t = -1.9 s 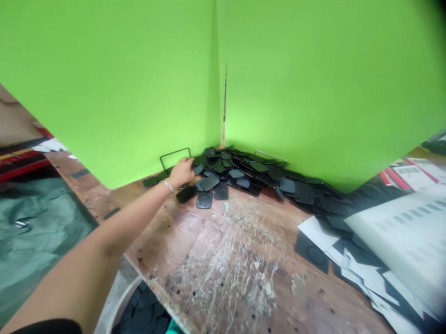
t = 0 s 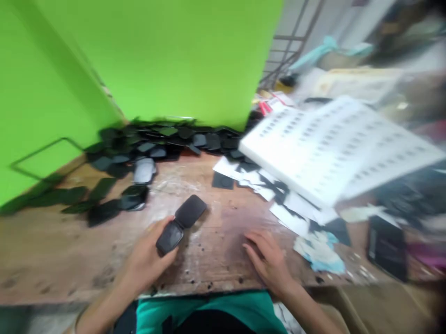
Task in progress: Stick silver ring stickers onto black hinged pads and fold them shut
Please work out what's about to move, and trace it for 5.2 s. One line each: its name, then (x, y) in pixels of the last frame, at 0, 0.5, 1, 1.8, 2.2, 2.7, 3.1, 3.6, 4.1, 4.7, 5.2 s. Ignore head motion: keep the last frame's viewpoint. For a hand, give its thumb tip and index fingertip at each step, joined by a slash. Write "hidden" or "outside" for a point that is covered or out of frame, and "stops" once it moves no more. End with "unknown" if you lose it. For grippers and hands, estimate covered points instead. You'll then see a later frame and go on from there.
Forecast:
black hinged pad: (181, 225) (213, 237) (222, 243) (222, 254) (221, 252) (218, 258) stops
blue and white cloth: (319, 251) (323, 249) (239, 241) (219, 227) (216, 225) (242, 239) (254, 243) (174, 231) (171, 221) (207, 197) (260, 233)
black hinged pad: (144, 172) (144, 172) (144, 172) (144, 172) (144, 172) (144, 172) (159, 196) (181, 248) (175, 247) (172, 242) (179, 248)
left hand: (173, 242)/(173, 217) (218, 256)/(206, 230) (219, 274)/(223, 252) (223, 278)/(225, 257) (230, 283)/(226, 256) (152, 205)/(143, 192) (141, 218)/(156, 201) (170, 257)/(178, 236) (170, 266)/(179, 239) (167, 263)/(180, 235) (156, 202)/(157, 198)
right hand: (249, 245)/(244, 238) (322, 255)/(323, 241) (246, 241)/(239, 229) (224, 233)/(223, 233) (222, 227)/(224, 229) (245, 229)/(244, 226) (256, 233)/(254, 229) (183, 230)/(179, 223) (180, 221)/(176, 216) (210, 192)/(212, 186) (262, 227)/(265, 219)

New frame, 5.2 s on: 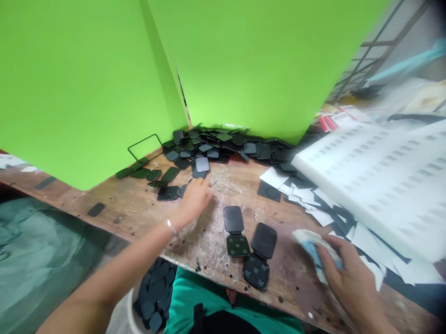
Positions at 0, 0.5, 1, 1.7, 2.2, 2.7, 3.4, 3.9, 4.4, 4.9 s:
blue and white cloth: (316, 250) (313, 257) (309, 257) (267, 234) (255, 219) (237, 235) (330, 259) (326, 277) (334, 286) (334, 286)
black hinged pad: (236, 232) (236, 232) (236, 232) (236, 232) (236, 232) (236, 232) (236, 232) (236, 232) (234, 234) (235, 220)
black hinged pad: hidden hidden (201, 153) (242, 234) (252, 253) (251, 282) (213, 219) (207, 222) (206, 214) (205, 215)
black hinged pad: (201, 167) (202, 167) (211, 180) stops
left hand: (211, 192)/(211, 189) (207, 159)/(212, 161) (201, 155)/(202, 154) (248, 254)/(249, 224) (256, 275)/(260, 227) (255, 277)/(267, 241) (215, 232)/(217, 213) (215, 230)/(207, 212) (220, 231)/(224, 212) (221, 231)/(222, 210)
right hand: (318, 246)/(321, 239) (317, 254)/(317, 246) (313, 251)/(313, 244) (273, 227)/(266, 214) (258, 219)/(247, 209) (246, 229)/(237, 219) (330, 250)/(322, 247) (315, 270)/(319, 255) (230, 262)/(230, 239) (244, 242)/(235, 227)

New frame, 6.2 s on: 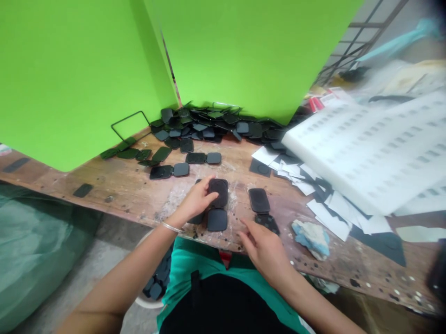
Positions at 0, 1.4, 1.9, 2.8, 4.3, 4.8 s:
black hinged pad: (263, 212) (242, 210) (239, 210) (244, 198) stops
blue and white cloth: (311, 238) (311, 238) (311, 238) (303, 230) (244, 214) (251, 204)
black hinged pad: (217, 206) (224, 197) (223, 196) (220, 205) stops
black hinged pad: (203, 159) (203, 159) (203, 159) (208, 155) (247, 181) (259, 184)
left hand: (219, 193)/(219, 175) (233, 219)/(234, 198) (236, 225)/(232, 197) (209, 160)/(211, 154) (236, 176)/(262, 174) (236, 177)/(268, 179)
right hand: (240, 232)/(236, 220) (243, 218)/(242, 205) (239, 217)/(239, 208) (303, 238)/(304, 224) (243, 227)/(242, 202) (244, 221)/(246, 197)

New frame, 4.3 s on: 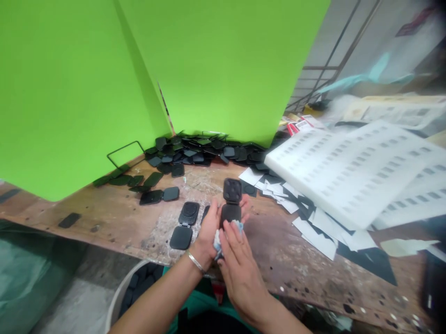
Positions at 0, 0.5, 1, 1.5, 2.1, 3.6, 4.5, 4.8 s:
blue and white cloth: (227, 237) (233, 226) (244, 228) (276, 234) (272, 245) (284, 234) (304, 248) (321, 262)
black hinged pad: (231, 203) (242, 205) (239, 213) (249, 232) (255, 240) (251, 236) stops
black hinged pad: (160, 196) (160, 196) (160, 196) (160, 196) (160, 196) (154, 197) (182, 205) (227, 229)
left hand: (221, 199)/(245, 195) (221, 199)/(250, 200) (225, 201)/(251, 204) (233, 213)/(264, 225) (235, 214)/(270, 231) (167, 200)/(175, 188) (180, 196)/(199, 195) (216, 215)/(234, 220)
right hand: (227, 250)/(223, 225) (229, 244)/(226, 219) (248, 243)/(237, 226) (284, 241)/(268, 233) (277, 254)/(261, 240) (271, 231)/(276, 229) (291, 245)/(294, 241) (310, 255)/(313, 241)

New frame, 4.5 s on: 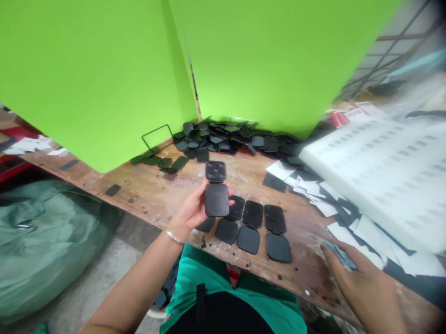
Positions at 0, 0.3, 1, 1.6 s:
blue and white cloth: (339, 255) (361, 274) (363, 280) (363, 280)
black hinged pad: (217, 188) (267, 221) (312, 238) (292, 235)
left hand: (207, 180)/(225, 182) (242, 204)/(262, 212) (284, 239)/(291, 223) (273, 246)/(280, 230)
right hand: (326, 249)/(327, 245) (348, 264)/(353, 250) (308, 219)/(308, 209) (295, 225)/(294, 218)

